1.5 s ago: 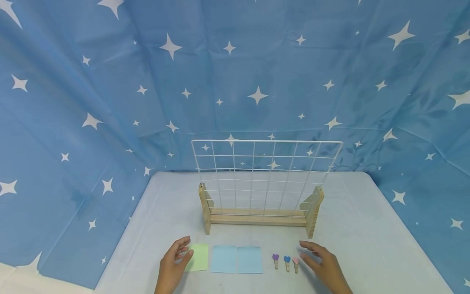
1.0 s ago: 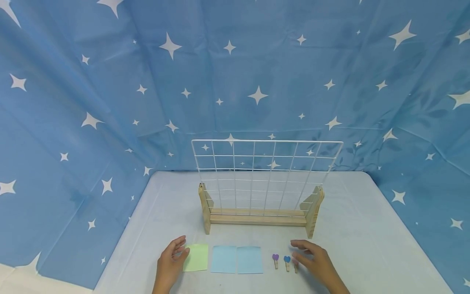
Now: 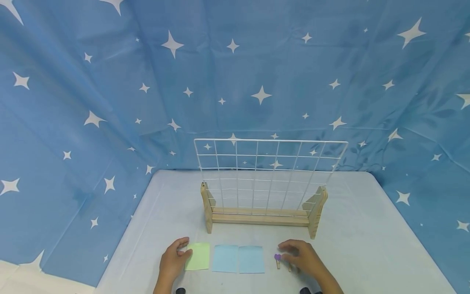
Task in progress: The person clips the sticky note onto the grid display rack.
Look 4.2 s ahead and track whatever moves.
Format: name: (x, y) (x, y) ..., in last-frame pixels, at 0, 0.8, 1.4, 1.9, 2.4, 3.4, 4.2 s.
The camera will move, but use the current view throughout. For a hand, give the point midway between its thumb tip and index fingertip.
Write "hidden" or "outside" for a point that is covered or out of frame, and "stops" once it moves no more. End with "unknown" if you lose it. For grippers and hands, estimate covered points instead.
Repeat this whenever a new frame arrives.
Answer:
green sticky note: (198, 256) (199, 258) (197, 258) (197, 255) (197, 251) (199, 244) (198, 238)
purple heart clip: (278, 261) (278, 260) (279, 255) (281, 248) (283, 243) (283, 234) hidden
left hand: (192, 248) (192, 251) (189, 249) (188, 247) (188, 244) (191, 235) (189, 229)
right hand: (283, 254) (280, 257) (283, 255) (285, 246) (286, 242) (286, 233) unknown

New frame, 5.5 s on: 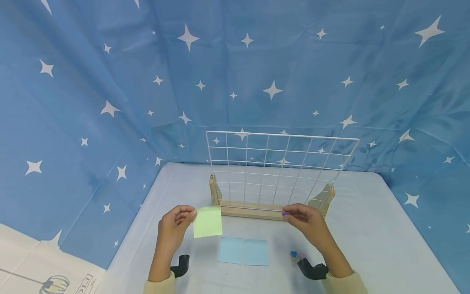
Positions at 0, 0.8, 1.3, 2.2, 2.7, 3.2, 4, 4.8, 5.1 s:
green sticky note: (208, 222) (212, 220) (215, 217) (220, 213) (222, 208) (224, 206) (229, 200) (231, 192) (232, 190)
purple heart clip: (285, 216) (279, 212) (275, 207) (270, 204) (269, 199) (268, 197) (265, 191) (265, 183) (266, 181)
left hand: (198, 212) (203, 209) (206, 207) (211, 202) (214, 198) (215, 196) (220, 190) (223, 182) (223, 181)
right hand: (287, 215) (282, 210) (279, 207) (274, 203) (273, 199) (272, 196) (268, 191) (269, 183) (269, 180)

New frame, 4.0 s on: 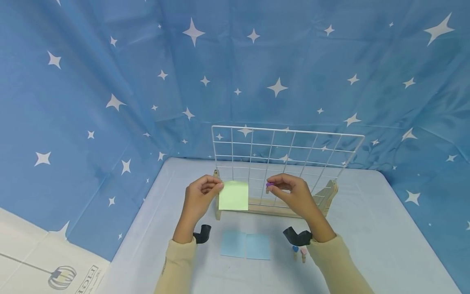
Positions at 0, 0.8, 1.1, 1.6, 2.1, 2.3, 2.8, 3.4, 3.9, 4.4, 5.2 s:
green sticky note: (234, 195) (236, 187) (236, 185) (237, 182) (239, 178) (240, 176) (240, 169) (241, 163) (241, 160) stops
purple heart clip: (269, 187) (270, 179) (270, 177) (270, 172) (268, 167) (268, 165) (266, 161) (261, 156) (256, 152) (252, 148) (249, 144)
left hand: (225, 185) (228, 178) (227, 176) (229, 172) (231, 168) (233, 166) (233, 159) (232, 152) (233, 150) stops
right hand: (272, 187) (273, 179) (273, 176) (274, 172) (272, 166) (272, 165) (270, 161) (266, 155) (261, 151) (258, 146) (254, 142)

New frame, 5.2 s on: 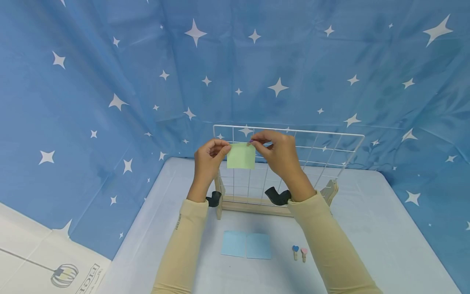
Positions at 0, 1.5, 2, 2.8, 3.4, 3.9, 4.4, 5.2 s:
left hand: (233, 146) (234, 143) (234, 144) (230, 151) (230, 161) (231, 171) (229, 182) (227, 196)
right hand: (255, 141) (248, 137) (262, 141) (269, 155) (276, 168) (279, 176) (283, 184) (288, 197)

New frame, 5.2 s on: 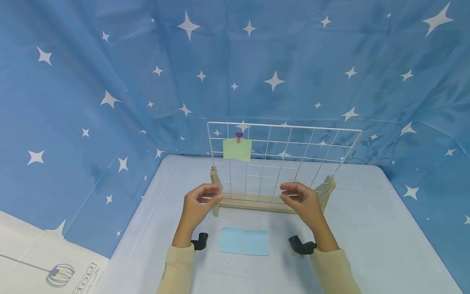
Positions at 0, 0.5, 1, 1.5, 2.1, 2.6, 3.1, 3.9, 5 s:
blue heart clip: (293, 247) (293, 247) (293, 247) (293, 247) (293, 247) (293, 247) (293, 247) (293, 245) (299, 236)
left hand: (223, 194) (224, 201) (226, 206) (227, 211) (227, 215) (227, 219) (227, 222) (228, 230) (223, 228)
right hand: (285, 193) (288, 200) (290, 206) (291, 212) (293, 220) (294, 227) (296, 234) (297, 244) (304, 238)

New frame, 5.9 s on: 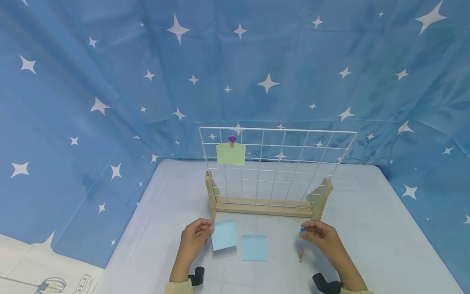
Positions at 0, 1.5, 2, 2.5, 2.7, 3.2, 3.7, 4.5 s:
blue sticky note: (224, 235) (230, 229) (232, 226) (235, 224) (235, 223) (238, 220) (242, 217) (244, 213)
blue heart clip: (303, 231) (305, 219) (304, 216) (302, 213) (302, 211) (299, 209) (298, 204) (296, 201)
left hand: (217, 227) (221, 220) (224, 217) (227, 214) (228, 213) (230, 210) (234, 206) (237, 202)
right hand: (306, 232) (307, 219) (306, 217) unknown

